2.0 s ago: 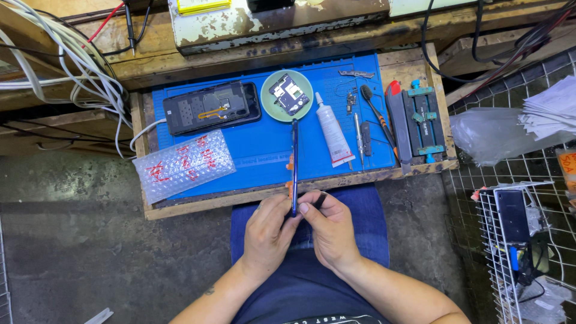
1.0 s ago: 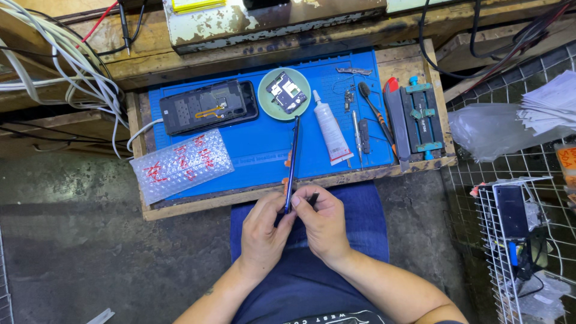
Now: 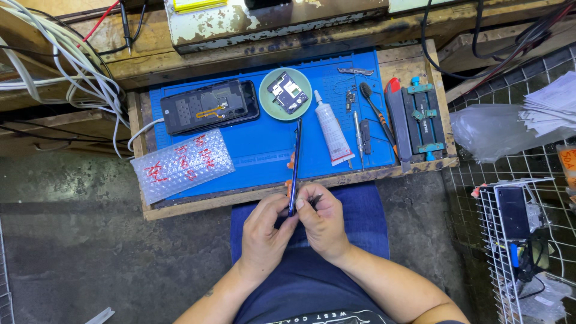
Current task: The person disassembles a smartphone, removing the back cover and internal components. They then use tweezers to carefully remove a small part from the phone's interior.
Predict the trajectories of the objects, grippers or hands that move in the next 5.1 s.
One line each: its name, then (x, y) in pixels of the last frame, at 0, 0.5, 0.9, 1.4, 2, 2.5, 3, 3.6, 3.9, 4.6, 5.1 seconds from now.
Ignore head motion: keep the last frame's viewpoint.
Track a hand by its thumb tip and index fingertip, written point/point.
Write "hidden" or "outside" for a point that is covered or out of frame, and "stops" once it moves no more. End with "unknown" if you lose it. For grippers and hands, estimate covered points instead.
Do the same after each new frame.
opened smartphone frame with orange flex cable: (295, 167) (293, 165) (293, 168) (299, 167) (297, 161) (304, 163) (308, 166) (304, 163) (294, 160) (278, 163) (280, 164)
black tweezers: (314, 201) (316, 199) (315, 209) (319, 209) (322, 213) (318, 207) (321, 209) (318, 230) (321, 209) (358, 201) (356, 202)
left hand: (297, 215)/(290, 200) (296, 214)/(288, 199) (296, 214)/(290, 200) (300, 217)/(296, 201) (294, 207)/(286, 191) (299, 211)/(293, 196) (301, 216)/(298, 198) (301, 214)/(294, 198) (293, 206)/(285, 190) (260, 199)/(255, 185) (239, 188)/(245, 171)
right hand: (300, 201)/(298, 202) (300, 202)/(300, 200) (298, 207)/(297, 198) (302, 205)/(302, 207) (301, 205)/(303, 203) (298, 199)/(302, 191) (303, 199)/(308, 201) (297, 219)/(304, 218) (313, 207)/(313, 203) (342, 200)/(341, 199) (341, 203)/(341, 203)

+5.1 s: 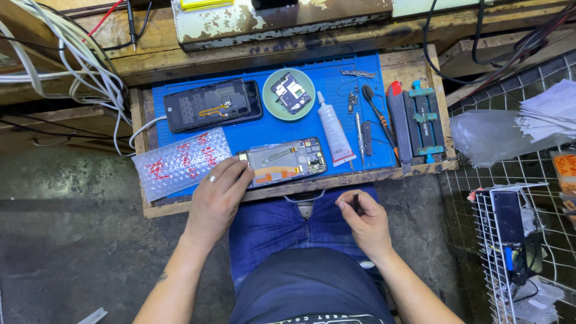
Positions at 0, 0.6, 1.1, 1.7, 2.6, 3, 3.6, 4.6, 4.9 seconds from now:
black tweezers: (356, 203) (359, 194) (379, 201) (405, 200) (405, 214) (411, 210) (399, 177) (346, 125) (346, 125)
silver precision screwdriver: (360, 138) (360, 138) (360, 138) (360, 138) (360, 138) (360, 138) (360, 138) (357, 129) (376, 126)
left hand: (242, 186)/(249, 168) (239, 174)/(249, 143) (240, 177)/(249, 150) (259, 168)/(258, 149) (263, 168)/(261, 150) (274, 180)/(269, 158) (271, 181)/(267, 173) (272, 183)/(265, 178) (271, 178)/(263, 176)
right hand: (342, 204)/(341, 204) (347, 197)/(344, 194) (370, 200)/(369, 193) (396, 199)/(398, 196) (401, 213)/(406, 208) (406, 209)/(408, 210) (387, 180)/(399, 170) (362, 133)/(361, 112) (377, 132)/(375, 109)

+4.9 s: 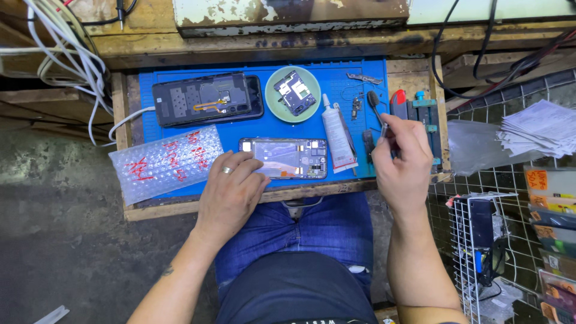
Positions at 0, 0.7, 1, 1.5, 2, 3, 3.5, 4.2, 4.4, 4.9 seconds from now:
silver precision screwdriver: (383, 133) (358, 159) (367, 161) (364, 163) (366, 160) (360, 160) (357, 157) (361, 154) stops
left hand: (268, 182)/(260, 179) (265, 181)/(258, 177) (266, 181)/(258, 177) (267, 181)/(259, 177) (265, 178)/(258, 174) (261, 174)/(258, 164) (261, 146)/(263, 128) (266, 146)/(266, 138) (266, 144)/(266, 132) (230, 160)/(226, 150)
right hand: (383, 140)/(385, 116) (349, 161)/(368, 147) (362, 162)/(391, 151) (359, 166)/(389, 154) (360, 163)/(390, 151) (356, 161)/(386, 149) (355, 159)/(383, 144) (357, 156)/(387, 143) (357, 156)/(388, 143) (361, 158)/(391, 145)

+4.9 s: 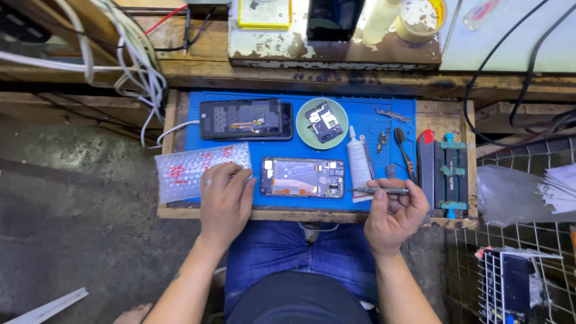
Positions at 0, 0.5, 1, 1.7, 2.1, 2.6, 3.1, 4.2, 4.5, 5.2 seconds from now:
opened smartphone frame with orange flex cable: (302, 177) (302, 177) (302, 177) (302, 177) (302, 177) (302, 177) (302, 177) (293, 183) (292, 195) (295, 200)
silver precision screwdriver: (382, 191) (380, 191) (376, 190) (369, 192) (420, 206) (389, 178) hidden hidden hidden hidden
brown pry stick: hidden hidden hidden hidden hidden hidden hidden hidden (413, 177) (339, 205)
left hand: (253, 182)/(250, 173) (270, 205)/(258, 174) (266, 206)/(253, 172) (259, 206)/(251, 166) (265, 206)/(257, 169) (266, 207)/(258, 172) (264, 206)/(257, 173) (262, 215)/(249, 188) (265, 234)/(243, 207) (270, 239)/(253, 206)
right hand: (378, 192)/(408, 183) (375, 193)/(405, 181) (372, 193)/(400, 180) (366, 194)/(395, 179) (413, 210)/(433, 190) (380, 178)/(382, 166) (390, 168)/(391, 156) (359, 191)/(365, 178) (399, 188)/(402, 182) (326, 208)/(332, 203)

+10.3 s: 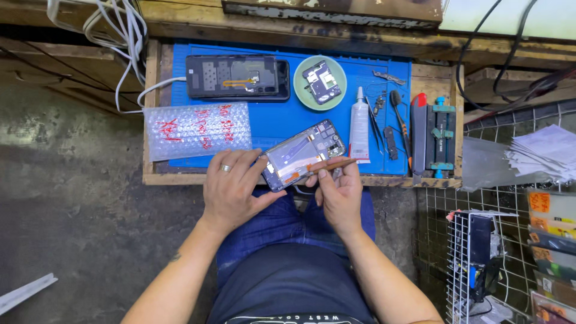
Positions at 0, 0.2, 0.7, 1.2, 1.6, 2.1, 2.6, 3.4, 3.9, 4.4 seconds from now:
right hand: (323, 169)/(329, 160) (321, 170)/(327, 161) (318, 170)/(325, 162) (318, 171)/(325, 162) (319, 172)/(325, 162) (314, 172)/(319, 166) (322, 173)/(329, 165) stops

